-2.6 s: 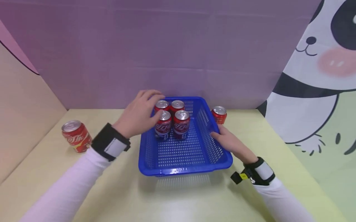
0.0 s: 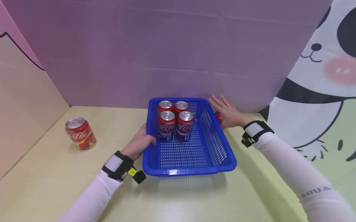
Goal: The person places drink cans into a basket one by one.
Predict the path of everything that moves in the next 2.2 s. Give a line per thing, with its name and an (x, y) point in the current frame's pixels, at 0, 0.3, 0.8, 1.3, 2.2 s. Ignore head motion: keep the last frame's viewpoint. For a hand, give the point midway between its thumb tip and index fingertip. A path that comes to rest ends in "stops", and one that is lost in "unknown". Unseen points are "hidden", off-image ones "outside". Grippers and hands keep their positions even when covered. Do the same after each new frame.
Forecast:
red cola can: (219, 118) (219, 118) (219, 118) (219, 117) (224, 103)
right hand: (214, 114) (213, 114) (216, 115) (216, 118) (222, 103)

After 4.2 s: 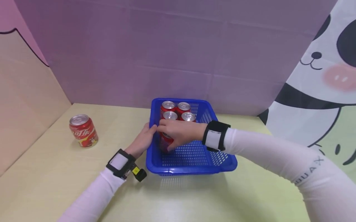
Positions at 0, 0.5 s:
right hand: (162, 141) (181, 117)

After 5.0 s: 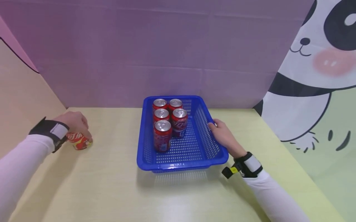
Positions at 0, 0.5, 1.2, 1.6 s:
red cola can: (79, 138) (79, 138) (87, 115) (126, 89)
left hand: (90, 133) (91, 134) (96, 114) (131, 95)

